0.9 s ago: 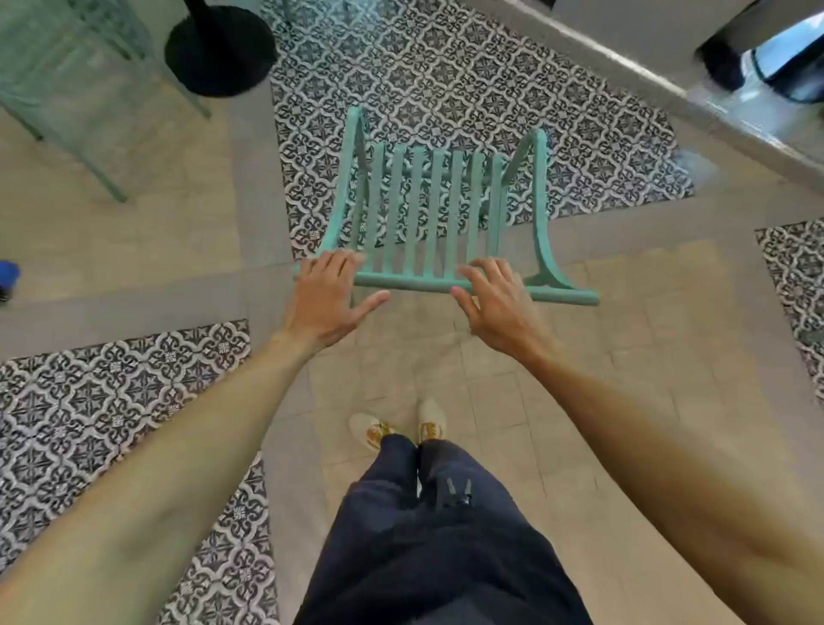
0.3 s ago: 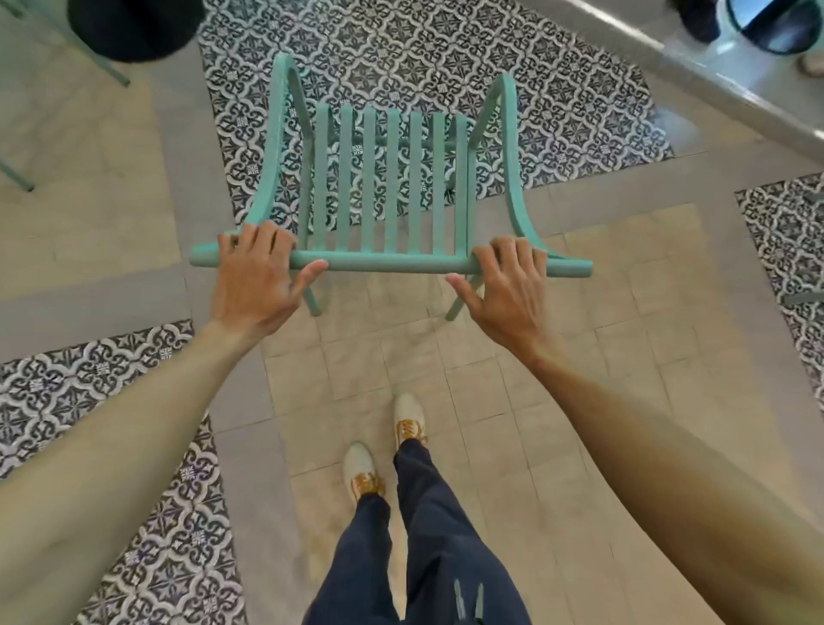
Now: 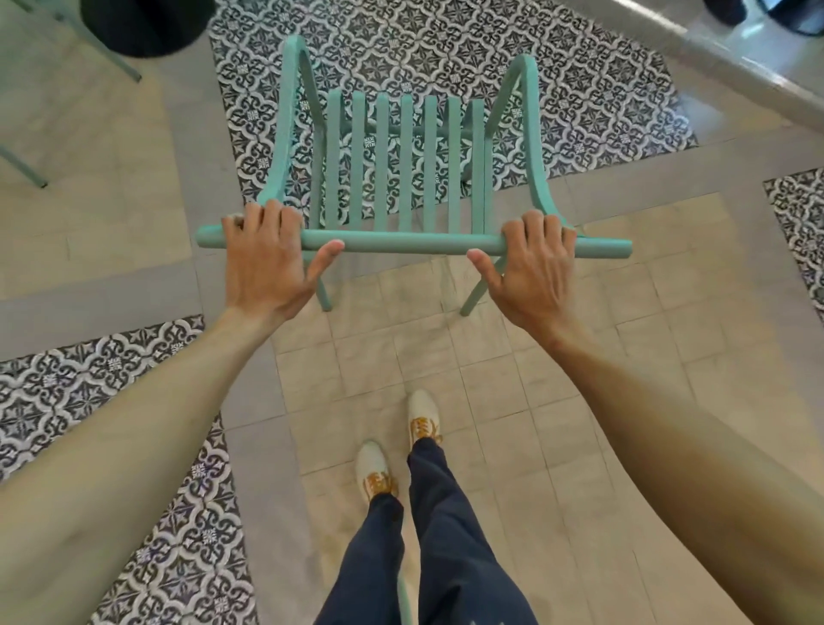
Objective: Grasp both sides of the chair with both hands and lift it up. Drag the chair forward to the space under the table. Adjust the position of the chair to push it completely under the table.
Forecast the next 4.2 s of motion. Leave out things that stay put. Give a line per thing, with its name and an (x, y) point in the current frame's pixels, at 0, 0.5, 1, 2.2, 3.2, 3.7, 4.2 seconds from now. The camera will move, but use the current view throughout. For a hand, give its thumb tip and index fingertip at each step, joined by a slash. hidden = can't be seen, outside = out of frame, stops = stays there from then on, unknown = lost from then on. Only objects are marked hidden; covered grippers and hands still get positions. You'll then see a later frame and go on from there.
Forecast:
mint green slatted armchair: (408, 178) (412, 180) (451, 153) outside outside outside outside
left hand: (335, 234)/(288, 236) (343, 235)/(300, 237) (401, 219)/(357, 227) outside/(429, 18) outside outside outside
right hand: (476, 242)/(514, 244) (487, 241)/(523, 242) (540, 208)/(569, 207) outside outside outside outside

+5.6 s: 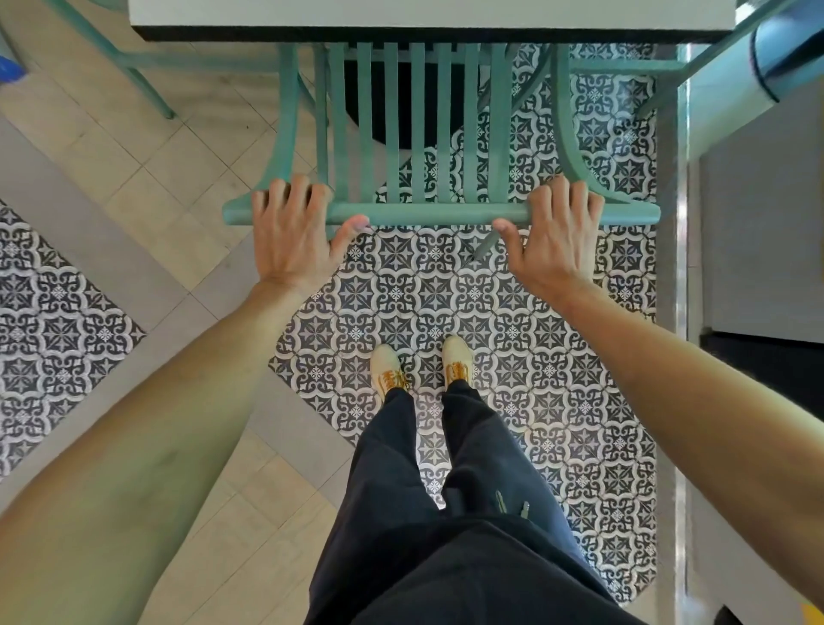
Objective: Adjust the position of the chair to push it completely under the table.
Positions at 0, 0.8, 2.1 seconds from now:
left hand: (361, 210)/(314, 206) (369, 213)/(322, 212) (376, 217)/(333, 173)
right hand: (501, 209)/(539, 211) (510, 215)/(545, 215) (505, 208)/(532, 183)

